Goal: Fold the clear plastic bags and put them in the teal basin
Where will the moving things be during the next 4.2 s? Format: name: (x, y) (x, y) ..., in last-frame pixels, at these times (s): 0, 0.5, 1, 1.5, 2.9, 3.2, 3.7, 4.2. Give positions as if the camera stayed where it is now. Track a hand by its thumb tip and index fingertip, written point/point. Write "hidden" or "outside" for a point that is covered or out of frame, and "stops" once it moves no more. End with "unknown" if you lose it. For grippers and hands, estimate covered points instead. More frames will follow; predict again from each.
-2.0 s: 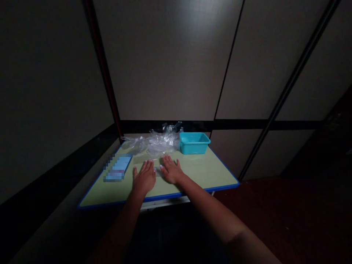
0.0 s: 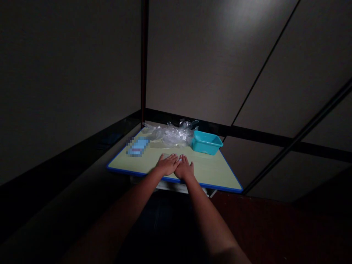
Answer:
clear plastic bag: (177, 163) (177, 163) (177, 163) (177, 163) (176, 152) (176, 152) (176, 152) (178, 144)
left hand: (179, 161)/(179, 157) (167, 160)/(166, 153) (177, 144)/(173, 148) (174, 143)/(171, 148) (173, 140)/(174, 141) (172, 139)/(173, 142) (176, 145)/(177, 145) (178, 149)/(180, 142)
right hand: (175, 165)/(179, 156) (174, 163)/(181, 155) (180, 151)/(182, 153) (176, 164)/(180, 158) (182, 151)/(184, 150) (180, 152)/(182, 152) (179, 151)/(180, 156) (182, 144)/(181, 143)

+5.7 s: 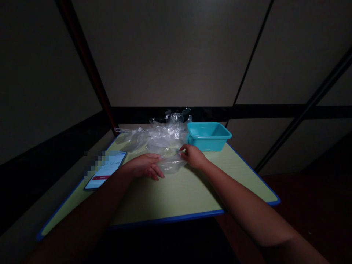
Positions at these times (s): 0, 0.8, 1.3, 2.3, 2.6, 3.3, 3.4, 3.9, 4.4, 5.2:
clear plastic bag: (171, 163) (172, 166) (168, 168) (165, 168) (166, 168) (170, 167) stops
left hand: (164, 157)/(164, 160) (167, 160)/(165, 158) (167, 156)/(166, 160) (168, 155)/(167, 160) (168, 156)/(167, 161) (171, 168)/(173, 159) (171, 167)/(173, 161) (170, 165)/(171, 160) (169, 164)/(169, 163) (169, 166)/(171, 160)
right hand: (180, 155)/(180, 152) (179, 160)/(180, 152) (179, 171)/(175, 165) (172, 169)/(171, 168) (174, 169)/(173, 170) (177, 161)/(177, 163) (178, 159)/(178, 161) (178, 166)/(180, 165) (176, 169)/(179, 166) (176, 166)/(177, 166)

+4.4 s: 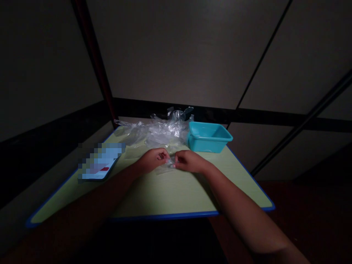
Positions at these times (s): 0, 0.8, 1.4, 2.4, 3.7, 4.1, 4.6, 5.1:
left hand: (168, 161)/(168, 161) (168, 164)/(170, 157) (170, 151)/(170, 155) (165, 160)/(167, 160) (163, 162)/(164, 164) (152, 156)/(163, 155) (165, 160)/(168, 160) (167, 161)/(167, 160)
right hand: (174, 167)/(177, 164) (174, 164)/(175, 164) (172, 165)/(175, 165) (176, 166)/(176, 164) (175, 167)/(169, 164) (177, 164)/(174, 166) (183, 155)/(182, 156) (176, 160)/(184, 156)

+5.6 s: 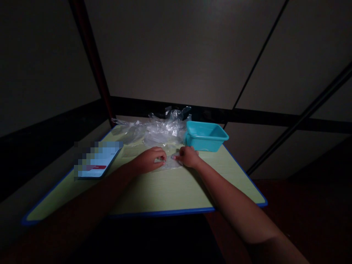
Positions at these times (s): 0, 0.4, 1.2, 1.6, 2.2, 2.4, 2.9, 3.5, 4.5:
left hand: (163, 162)/(165, 162) (164, 163)/(165, 163) (166, 159)/(165, 161) (150, 146)/(159, 145) (154, 162)/(167, 164) (156, 162)/(168, 164) (158, 162)/(169, 166) (161, 161)/(169, 166) (157, 156)/(163, 161)
right hand: (173, 158)/(179, 157) (174, 157)/(179, 158) (177, 157)/(180, 159) (177, 157)/(180, 158) (177, 156)/(180, 158) (177, 154)/(180, 157) (172, 148)/(178, 153) (167, 149)/(173, 154) (165, 172)/(165, 150)

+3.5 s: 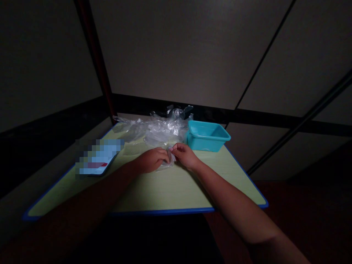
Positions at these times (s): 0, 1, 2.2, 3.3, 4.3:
clear plastic bag: (169, 159) (164, 161) (163, 161) (161, 161) (158, 163)
left hand: (162, 160)/(170, 165) (158, 155)/(164, 160) (159, 153)/(164, 156) (157, 156)/(158, 153) (156, 153)/(158, 154)
right hand: (169, 148)/(174, 153) (166, 171)/(166, 149) (169, 164)/(163, 146) (163, 172)/(160, 151) (162, 185)/(155, 165)

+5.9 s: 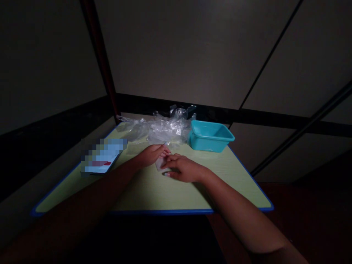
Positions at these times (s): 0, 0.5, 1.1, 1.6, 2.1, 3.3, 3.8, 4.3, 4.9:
left hand: (169, 144)/(169, 153) (170, 149)/(171, 155) (170, 149)/(174, 154) (168, 145)/(175, 152) (159, 131)/(167, 146) (163, 142)/(165, 153) stops
right hand: (167, 176)/(161, 171) (169, 179)/(162, 173) (168, 180)/(161, 173) (171, 168)/(162, 169) (177, 165)/(167, 167) (178, 149)/(177, 146) (178, 150)/(176, 150) (177, 152)/(175, 153) (175, 155)/(173, 155)

